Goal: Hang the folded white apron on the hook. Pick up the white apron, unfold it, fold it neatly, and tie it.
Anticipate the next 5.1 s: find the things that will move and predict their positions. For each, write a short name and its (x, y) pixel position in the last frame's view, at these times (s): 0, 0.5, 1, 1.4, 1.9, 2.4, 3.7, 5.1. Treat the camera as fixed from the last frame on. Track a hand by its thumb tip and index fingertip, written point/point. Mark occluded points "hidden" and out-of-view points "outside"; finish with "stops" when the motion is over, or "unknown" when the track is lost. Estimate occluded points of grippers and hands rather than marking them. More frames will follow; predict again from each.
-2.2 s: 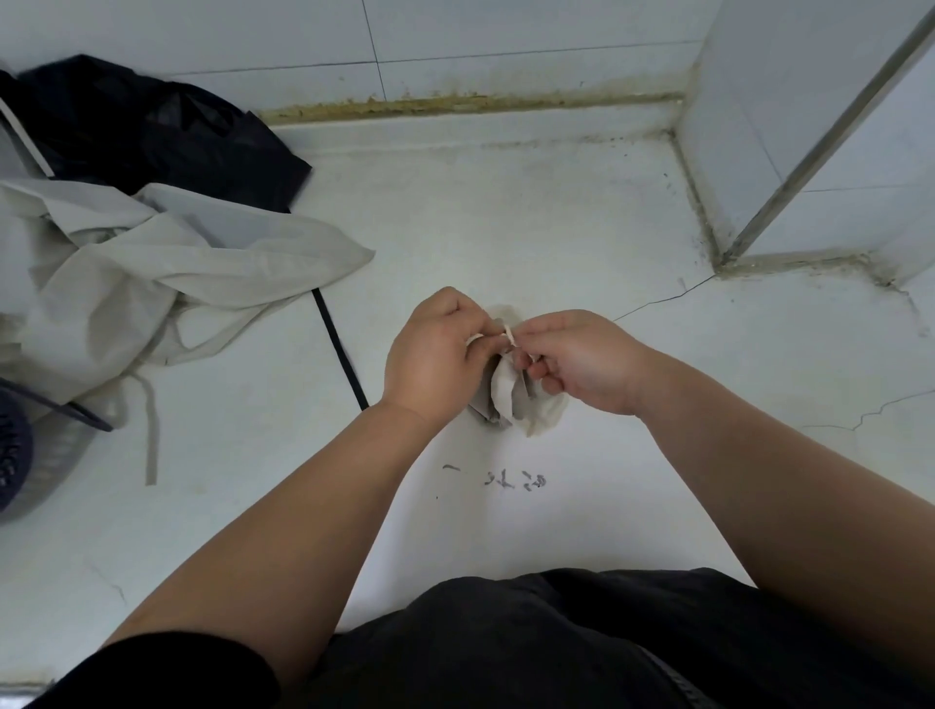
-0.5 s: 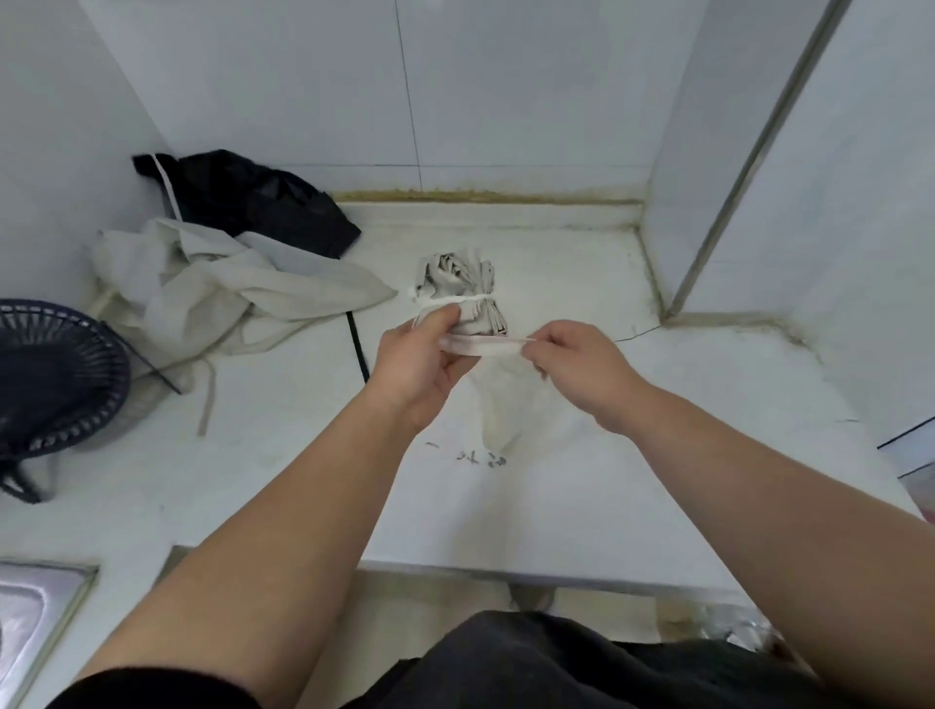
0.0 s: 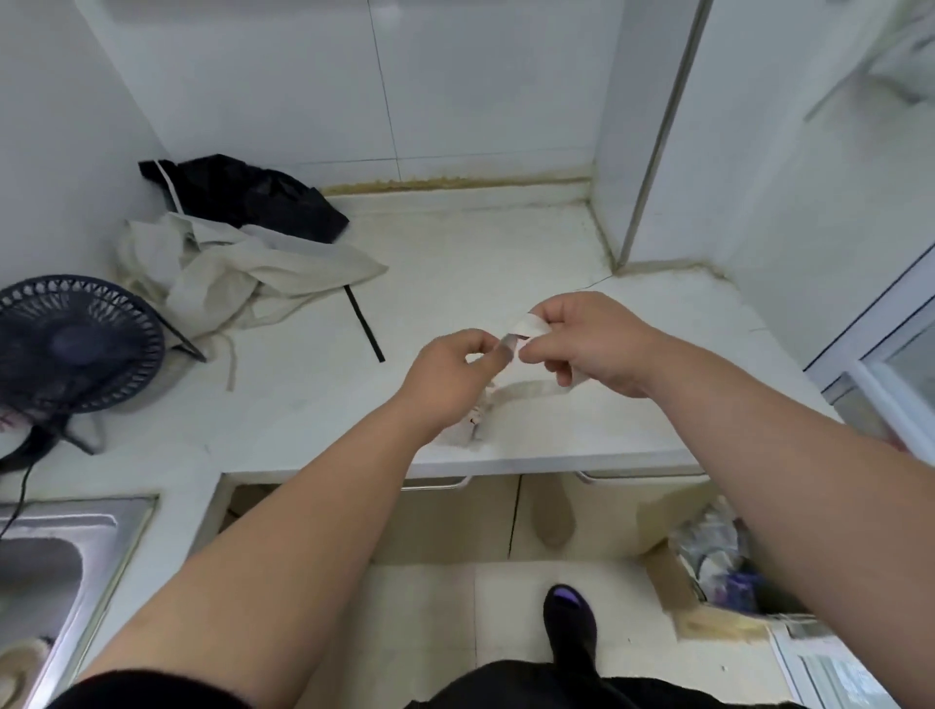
bundled white apron with tied straps: (467, 417) (638, 441) outside outside outside outside outside hidden
left hand: (509, 345)/(504, 351) (617, 280)/(632, 302) outside outside unknown
right hand: (514, 354)/(516, 350) (753, 287)/(755, 296) outside outside unknown

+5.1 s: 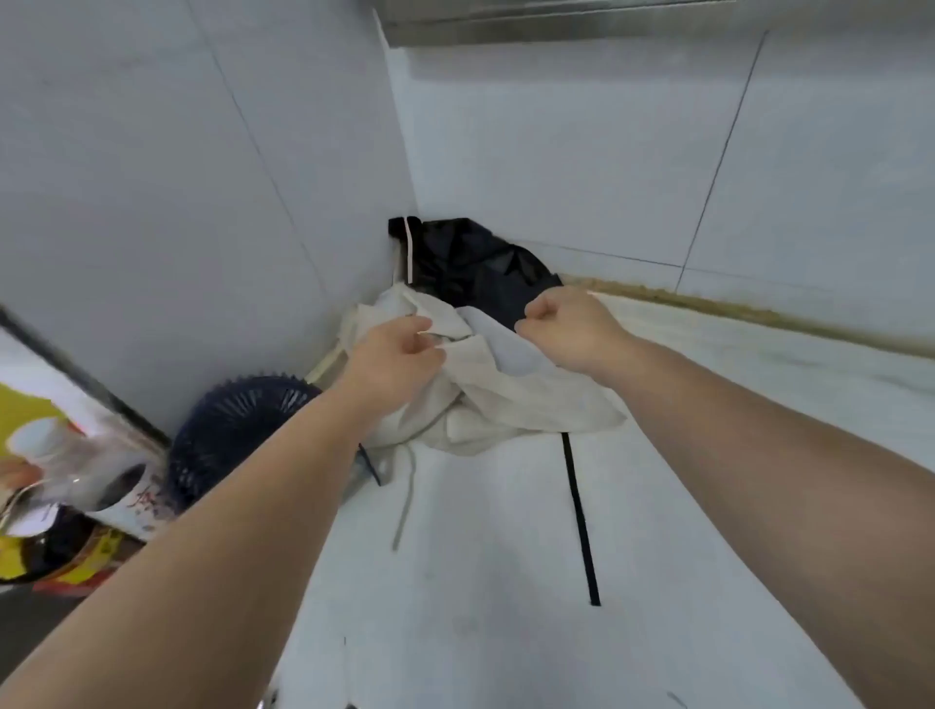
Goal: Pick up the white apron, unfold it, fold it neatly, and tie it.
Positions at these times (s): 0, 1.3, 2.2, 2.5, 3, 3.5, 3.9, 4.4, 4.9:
white apron with utensil print: (467, 383) (590, 559) outside outside outside hidden hidden hidden hidden
left hand: (442, 348)/(434, 318) (574, 523)/(574, 519) (633, 552)/(594, 541) outside outside unknown
right hand: (519, 322)/(525, 330) (591, 420)/(621, 368) (669, 554)/(647, 539) outside/(666, 600) outside unknown

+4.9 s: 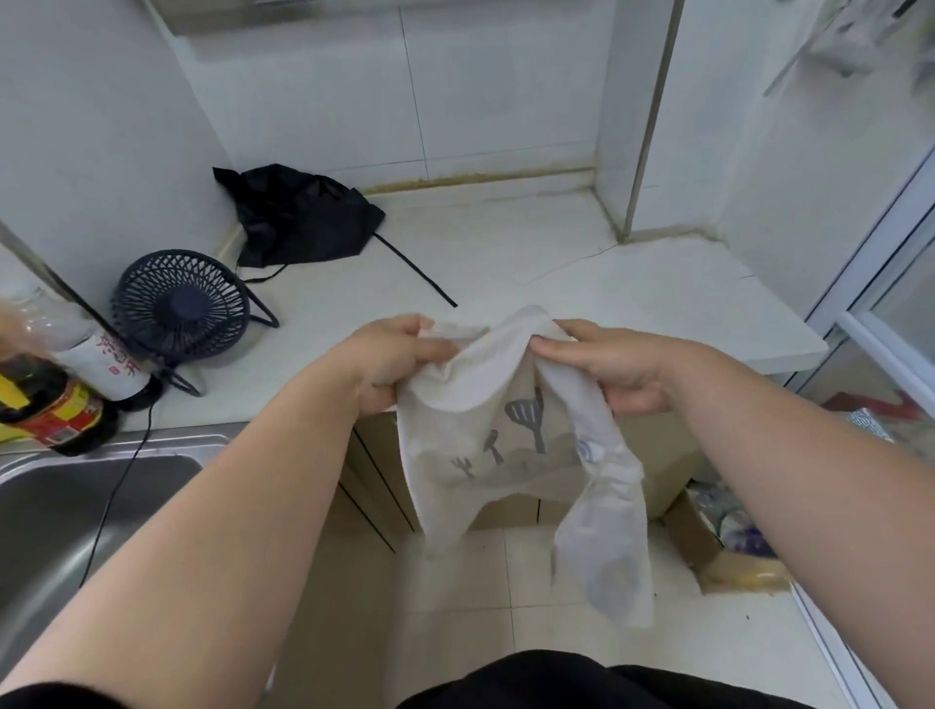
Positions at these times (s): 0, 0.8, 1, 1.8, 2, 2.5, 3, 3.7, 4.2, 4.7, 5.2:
white apron with utensil print: (511, 446) (499, 432) (502, 410) (526, 397) (535, 412) (561, 357) (544, 250) (480, 212) (477, 269) (479, 289) (491, 283)
left hand: (456, 362)/(456, 355) (435, 295)/(421, 301) (430, 260)/(421, 268) (410, 272)/(407, 301) (412, 308)/(414, 333) (438, 210)/(472, 239) (451, 86)/(462, 111) (452, 116)/(448, 120) (426, 245)/(423, 246) (440, 250)/(449, 252) (442, 270)/(443, 268)
right hand: (520, 350)/(524, 350) (588, 278)/(596, 278) (606, 223)/(615, 243) (618, 241)/(616, 253) (612, 276)/(603, 279) (653, 183)/(638, 153) (588, 49)/(592, 44) (496, 118)/(511, 94) (472, 232)/(478, 222) (447, 278)/(457, 243) (523, 185)/(514, 198)

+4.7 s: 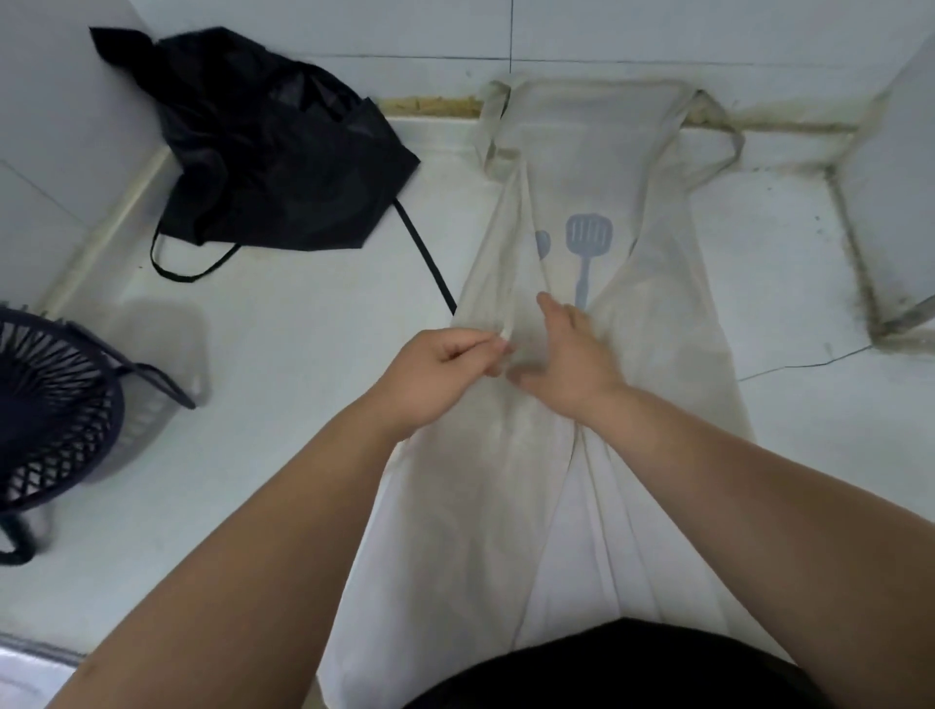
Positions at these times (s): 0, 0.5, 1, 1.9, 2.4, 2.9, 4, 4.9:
white apron with utensil print: (562, 409) (588, 392) (587, 365) (566, 353) (552, 355) (552, 369) (553, 512) (572, 560)
left hand: (501, 339)/(519, 350) (498, 349)/(502, 325) (494, 293)/(493, 270) (473, 278)/(465, 295) (422, 280)/(418, 272) (424, 330)/(409, 313) (356, 616)/(381, 595) outside
right hand: (504, 363)/(538, 282) (729, 211)/(696, 237) (661, 266)/(662, 264) (554, 270)/(559, 277) (527, 282)/(538, 259) (550, 266)/(553, 240) (498, 661)/(565, 630) (567, 693)/(581, 675)

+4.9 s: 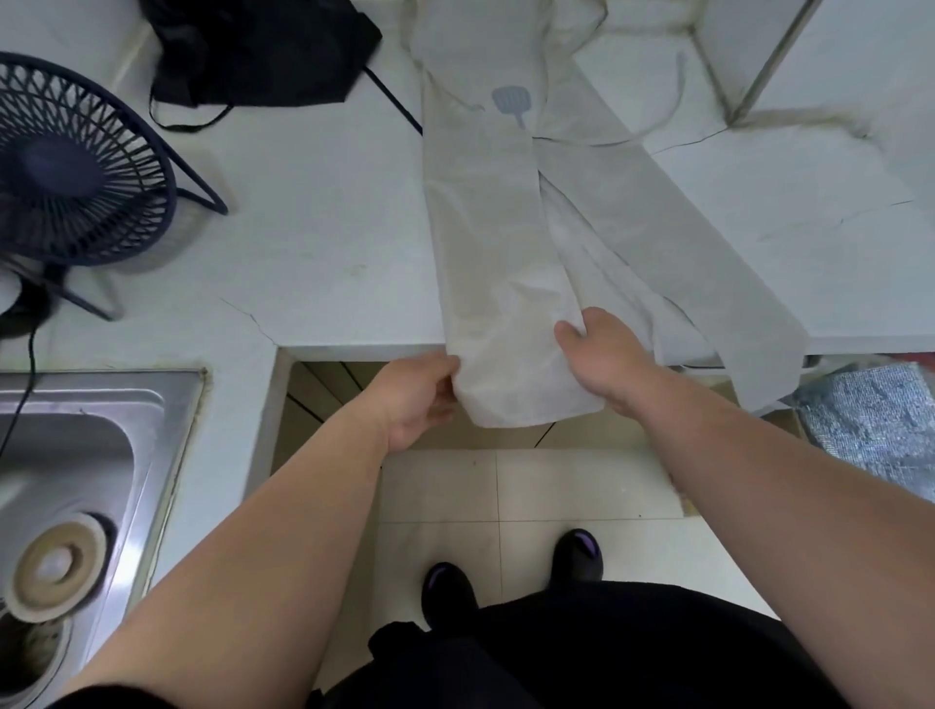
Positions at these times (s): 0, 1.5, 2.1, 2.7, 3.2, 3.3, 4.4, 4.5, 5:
white apron with utensil print: (552, 216) (569, 217) (556, 209) (535, 196) (531, 187) (531, 183) (532, 189) (532, 188) (531, 175)
left hand: (460, 362)/(478, 365) (484, 375)/(467, 385) (505, 205)/(488, 193) (497, 180)/(487, 166) (525, 170)/(500, 137) (526, 171)/(502, 139) (500, 137)/(508, 136) (496, 133)/(507, 130) (462, 94)/(435, 81)
right hand: (560, 317)/(567, 329) (580, 340)/(600, 353) (607, 212)/(614, 204) (546, 168)/(548, 160) (584, 105)/(587, 123) (572, 92)/(574, 112) (566, 138)/(581, 117) (534, 152)/(541, 133) (547, 132)/(550, 144)

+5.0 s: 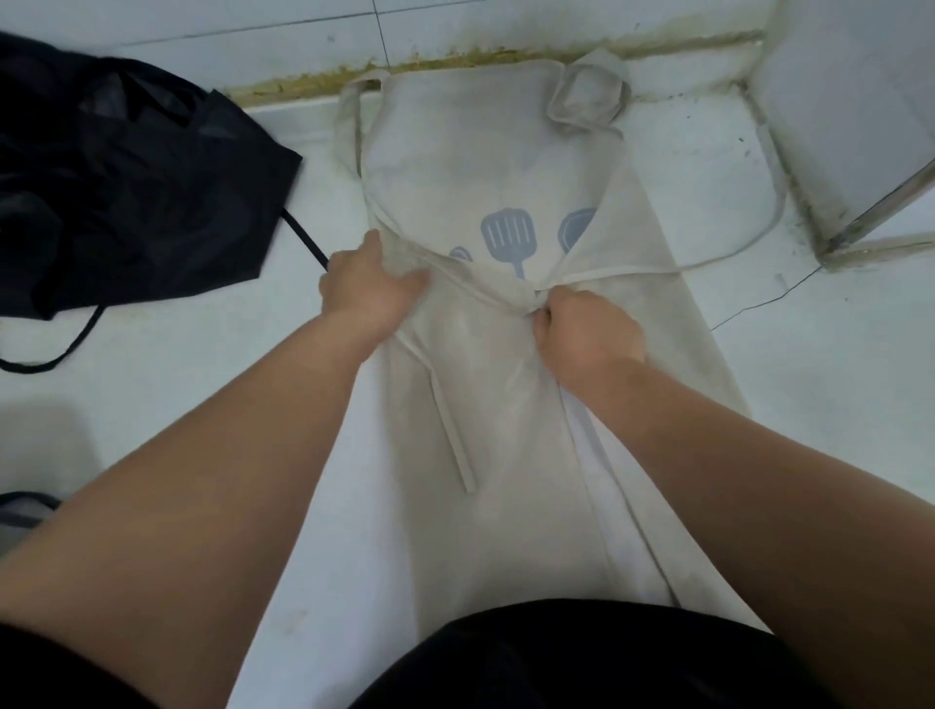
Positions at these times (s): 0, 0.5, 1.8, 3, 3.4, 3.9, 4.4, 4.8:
white apron with utensil print: (533, 365) (527, 357) (530, 390) (640, 561) (642, 572) (661, 603) (666, 608) (673, 616)
left hand: (421, 265)/(382, 235) (454, 327)/(408, 256) (515, 428)/(490, 371) (717, 678)/(623, 644) (698, 689)/(642, 671) outside outside/(614, 646) outside/(898, 684)
right hand: (551, 304)/(556, 307) (537, 270)/(540, 282) (578, 368)/(572, 336) outside/(846, 638) outside outside outside outside

